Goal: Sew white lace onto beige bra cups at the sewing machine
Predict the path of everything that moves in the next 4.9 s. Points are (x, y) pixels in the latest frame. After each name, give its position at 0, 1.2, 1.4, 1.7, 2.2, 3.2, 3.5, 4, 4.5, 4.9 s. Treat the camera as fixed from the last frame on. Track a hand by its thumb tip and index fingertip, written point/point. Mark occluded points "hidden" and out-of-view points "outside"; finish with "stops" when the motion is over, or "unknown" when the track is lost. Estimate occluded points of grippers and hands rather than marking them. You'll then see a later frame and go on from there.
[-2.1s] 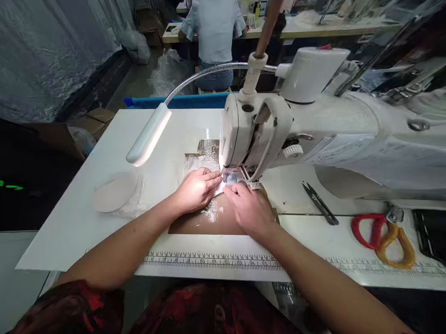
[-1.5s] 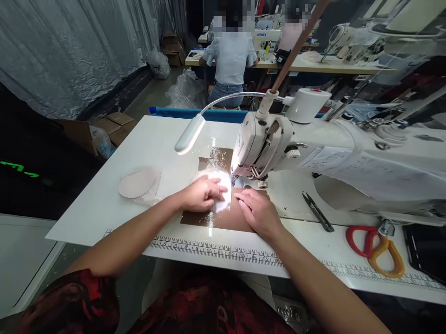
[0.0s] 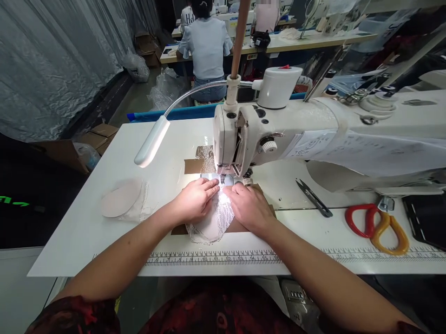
beige bra cup with white lace: (210, 216) (204, 209) (207, 207) (209, 208) (205, 201) (204, 201) (203, 201) (202, 204) (202, 205) (203, 201)
left hand: (211, 198)/(220, 187) (204, 203)/(218, 187) (213, 211)/(219, 198) (214, 204)/(213, 208) (216, 213)/(223, 210) (214, 215)/(223, 213) (214, 211)/(225, 200) (212, 206)/(221, 197) (211, 203)/(221, 196) (209, 198)/(221, 189)
right hand: (235, 197)/(225, 195) (235, 198)/(227, 198) (239, 199)/(230, 199) (238, 201)/(229, 201) (241, 216)/(228, 216) (241, 211)/(226, 210) (240, 212)/(227, 212) (241, 212)/(229, 213) (238, 211)/(229, 213) (237, 206)/(227, 207)

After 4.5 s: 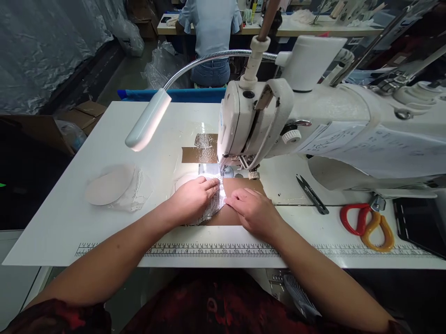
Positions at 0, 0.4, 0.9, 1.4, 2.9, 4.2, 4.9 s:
beige bra cup with white lace: (199, 197) (201, 192) (200, 181) (198, 172) (204, 194) (205, 184) (203, 174)
left hand: (210, 195)/(220, 188) (207, 189)/(220, 181) (207, 180)/(220, 172) (211, 183)/(222, 180) (216, 189)/(221, 183) (214, 189)/(221, 183) (214, 185)/(223, 180)
right hand: (237, 204)/(228, 206) (236, 199)/(226, 200) (232, 192)/(223, 190) (233, 189)/(222, 183) stops

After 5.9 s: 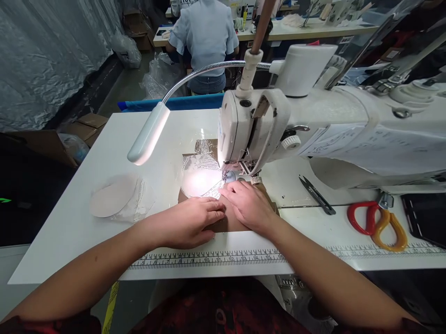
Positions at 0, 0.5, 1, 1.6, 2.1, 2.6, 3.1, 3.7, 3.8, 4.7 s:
left hand: (214, 233)/(227, 219) (214, 199)/(222, 192) (217, 198)/(223, 189) (217, 203)/(222, 200) (218, 196)/(223, 193) (206, 197)/(218, 194) (210, 185)/(205, 192) (212, 179)/(205, 192) (213, 182)/(208, 193) (215, 199)/(213, 198)
right hand: (232, 198)/(222, 195) (236, 199)/(221, 192) (238, 194)/(223, 186) (237, 198)/(224, 194) (236, 200)/(224, 195) (235, 190)/(227, 184) (222, 193)/(222, 183) (217, 191)/(221, 178) (220, 187)/(223, 184) (235, 196)/(223, 189)

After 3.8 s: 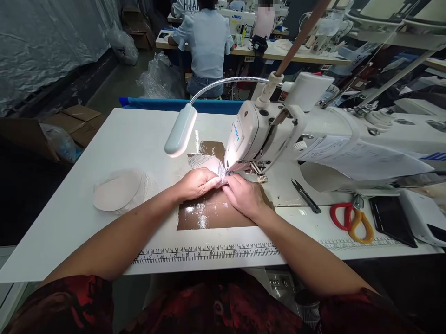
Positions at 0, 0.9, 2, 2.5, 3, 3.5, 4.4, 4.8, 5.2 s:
beige bra cup with white lace: (208, 171) (205, 173) (203, 175) (203, 171) (201, 162) (191, 159) (183, 155) stops
beige bra cup with white lace: (118, 191) (118, 191) (118, 191) (118, 191) (118, 191) (118, 191) (220, 220) (222, 213) (222, 210)
left hand: (222, 180)/(214, 191) (222, 197)/(218, 196) (223, 197)/(227, 189) (221, 194)/(227, 186) (218, 184)/(221, 173) (207, 174)/(206, 158) (216, 203)/(223, 188) (219, 187)/(221, 180) (229, 200)/(230, 194)
right hand: (224, 186)/(226, 184) (238, 194)/(227, 188) (238, 195)/(229, 193) (239, 196)/(227, 189) (236, 192)/(225, 185) (235, 192)/(225, 187) (235, 206)/(233, 210) (232, 201)/(229, 198) (234, 197)/(229, 195)

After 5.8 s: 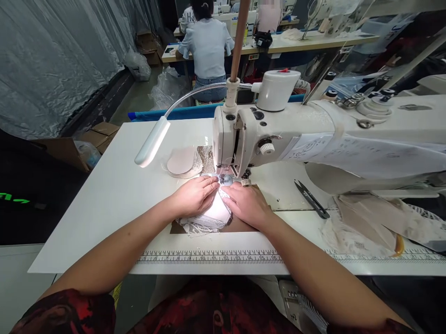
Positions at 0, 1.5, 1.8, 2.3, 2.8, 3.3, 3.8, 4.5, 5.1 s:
beige bra cup with white lace: (208, 208) (201, 199) (201, 198) (202, 196) (202, 191) (202, 186) stops
left hand: (216, 195)/(221, 185) (210, 195)/(218, 189) (212, 198)/(224, 193) (211, 198)/(222, 190) (209, 196)/(222, 187) (211, 192)/(220, 181) (208, 207)/(209, 205) (196, 187)/(192, 187) (170, 218)/(160, 222)
right hand: (225, 197)/(224, 196) (231, 195)/(221, 191) (232, 190)/(222, 187) (229, 193)/(221, 189) (228, 194)/(221, 192) (228, 194)/(219, 190) (230, 194)/(220, 191) (222, 204)/(212, 203) (230, 200)/(219, 199)

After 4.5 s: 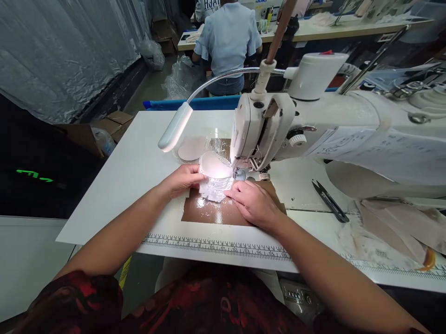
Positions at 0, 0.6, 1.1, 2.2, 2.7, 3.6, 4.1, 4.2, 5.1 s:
left hand: (210, 178)/(206, 178) (183, 205)/(174, 208) (222, 186)/(219, 188) (222, 195)/(233, 184) (221, 192)/(231, 184) (218, 195)/(230, 196) (220, 195)/(231, 193) (222, 193)/(233, 188) (222, 184)/(233, 180)
right hand: (235, 197)/(224, 195) (243, 194)/(231, 192) (245, 191)/(234, 187) (246, 192)/(234, 186) (246, 191)/(233, 184) (245, 198)/(232, 199) (243, 200)/(231, 197) (243, 200)/(231, 198) (245, 190)/(234, 184)

